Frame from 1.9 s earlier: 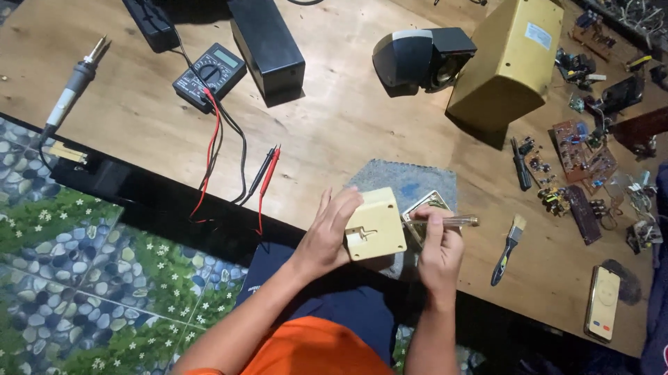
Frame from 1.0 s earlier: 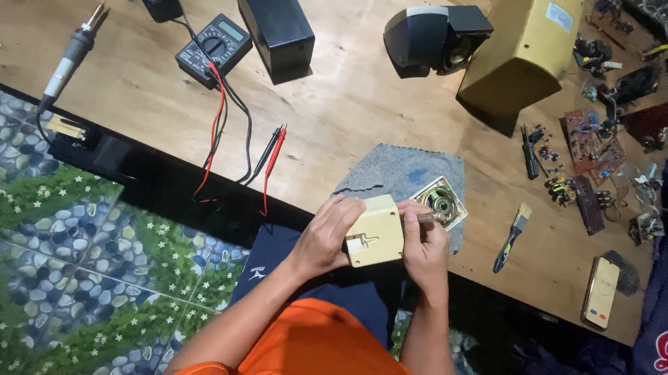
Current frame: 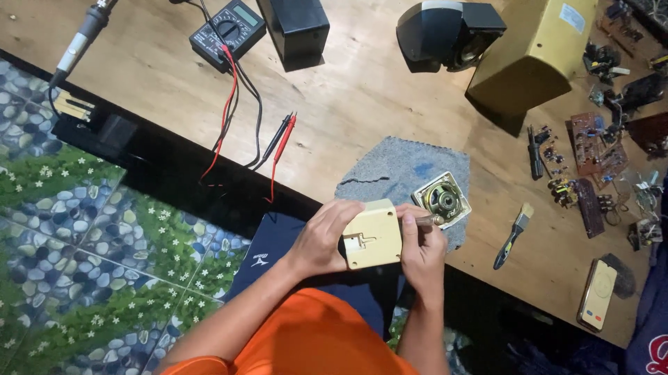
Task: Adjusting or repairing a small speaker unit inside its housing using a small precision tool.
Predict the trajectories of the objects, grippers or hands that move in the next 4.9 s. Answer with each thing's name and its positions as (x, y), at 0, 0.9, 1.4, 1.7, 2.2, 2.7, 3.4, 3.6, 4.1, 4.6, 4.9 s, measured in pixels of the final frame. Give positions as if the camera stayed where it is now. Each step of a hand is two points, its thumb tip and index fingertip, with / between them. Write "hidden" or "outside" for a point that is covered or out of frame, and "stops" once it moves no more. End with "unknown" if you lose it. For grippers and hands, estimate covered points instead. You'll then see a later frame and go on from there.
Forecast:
small cream speaker housing: (373, 235) (372, 244) (373, 242) (373, 242) (375, 238) (381, 238) stops
clear-handled screwdriver: (420, 221) (462, 246) (433, 237) (431, 232) (411, 215) (418, 210) (423, 205) (421, 207) (418, 205) (418, 208) (415, 211)
left hand: (370, 257)/(366, 208) (361, 261)/(365, 215) (359, 265)/(366, 215) (360, 267)/(366, 215) (359, 274)/(369, 210) (366, 269)/(369, 213) (366, 269)/(370, 214) (367, 271)/(369, 214) stops
right hand: (410, 212)/(395, 216) (444, 233)/(454, 222) (414, 230)/(474, 219) (414, 229)/(459, 216) (403, 215)/(417, 188) (402, 205)/(441, 189) (410, 207)/(442, 188) (409, 207)/(438, 186) (411, 211)/(427, 189) (412, 216)/(423, 193) (412, 219)/(418, 197)

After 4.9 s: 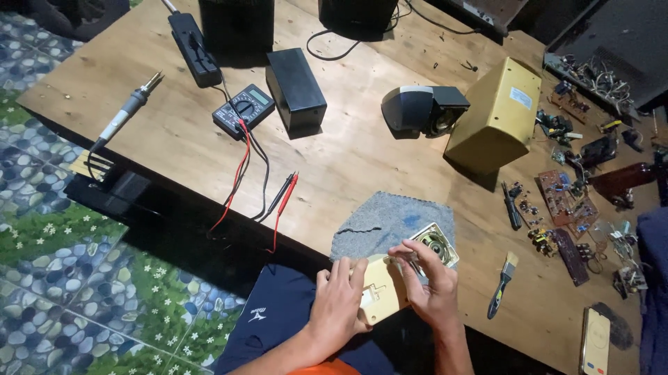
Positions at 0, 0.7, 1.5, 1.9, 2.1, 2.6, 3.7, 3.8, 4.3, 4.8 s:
right hand: (402, 263)/(405, 242) (404, 243)/(408, 264) (425, 242)/(408, 259) (429, 238)/(411, 259) (430, 239)/(411, 259) (424, 250)/(414, 260) (408, 252)/(409, 251) stops

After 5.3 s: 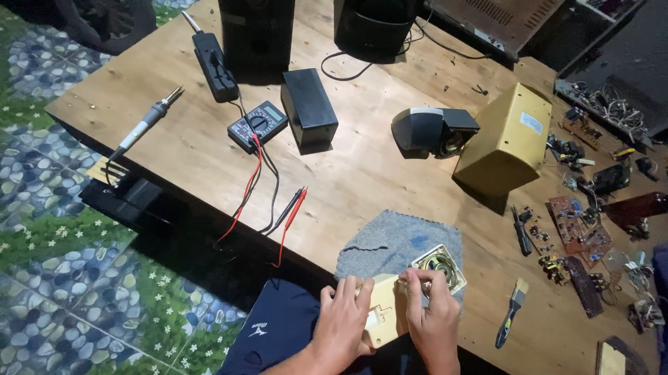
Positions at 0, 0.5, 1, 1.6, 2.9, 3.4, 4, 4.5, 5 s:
clear-handled screwdriver: (416, 282) (415, 283) (417, 282) (416, 280) (409, 279) (400, 274) (399, 275) (406, 272) (396, 274)
right hand: (410, 278)/(412, 279) (411, 278)/(409, 276) (404, 284)/(414, 286) (404, 282)/(414, 283) (424, 271)/(410, 258) (422, 260)/(410, 283) (419, 257)/(419, 286) (423, 262)/(408, 271) (416, 254)/(415, 284)

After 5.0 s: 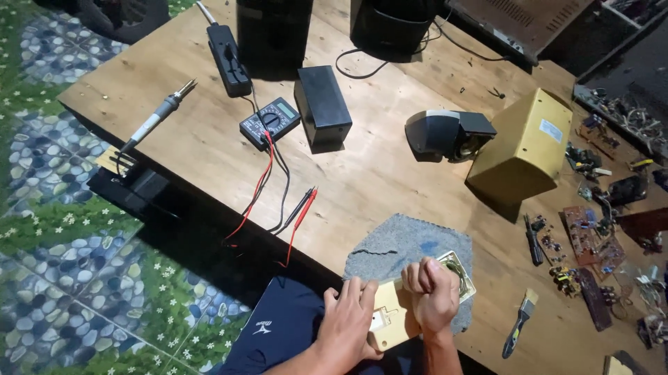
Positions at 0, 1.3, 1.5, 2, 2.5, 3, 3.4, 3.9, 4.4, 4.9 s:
clear-handled screwdriver: (409, 281) (424, 283) (420, 283) (421, 285) (421, 286) (421, 290) (419, 288) stops
right hand: (430, 262)/(428, 293) (410, 286)/(428, 290) (412, 289)/(425, 292) (414, 289)/(428, 293) (416, 289)/(424, 291) (417, 292)/(417, 290) (417, 292)/(421, 289) (415, 291)/(418, 286) (410, 292)/(419, 280) (415, 289)/(423, 291)

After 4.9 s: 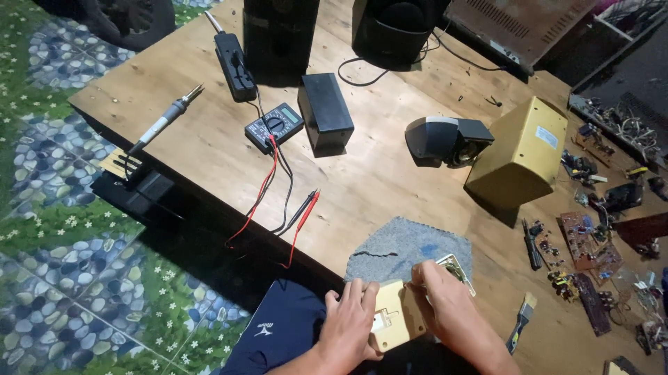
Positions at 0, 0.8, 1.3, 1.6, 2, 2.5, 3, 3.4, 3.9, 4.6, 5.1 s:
right hand: (413, 289)/(421, 291) (427, 270)/(428, 302) (427, 266)/(426, 297) (421, 271)/(422, 278) (413, 289)/(421, 281) (412, 287)/(420, 280) (410, 287)/(423, 284) (410, 287)/(416, 282) (411, 288)/(419, 286) (410, 288)/(423, 280) (410, 292)/(423, 281)

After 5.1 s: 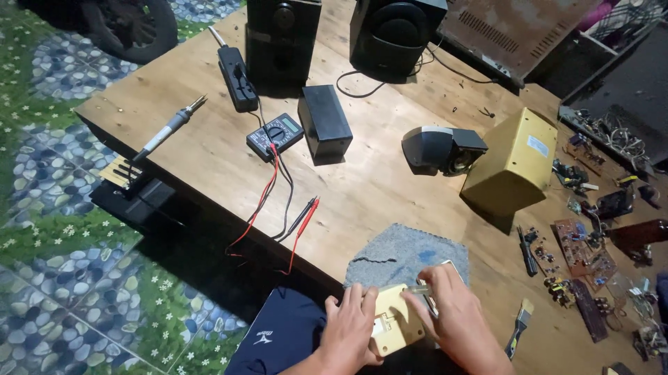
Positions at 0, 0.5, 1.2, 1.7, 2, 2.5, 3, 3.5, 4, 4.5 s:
right hand: (409, 295)/(422, 284) (412, 295)/(421, 281) (413, 297)/(415, 281) (415, 292)/(421, 284) (413, 295)/(418, 276) (411, 293)/(420, 263) (405, 287)/(428, 270) (401, 289)/(423, 270) (408, 294)/(419, 272) (409, 287)/(426, 269)

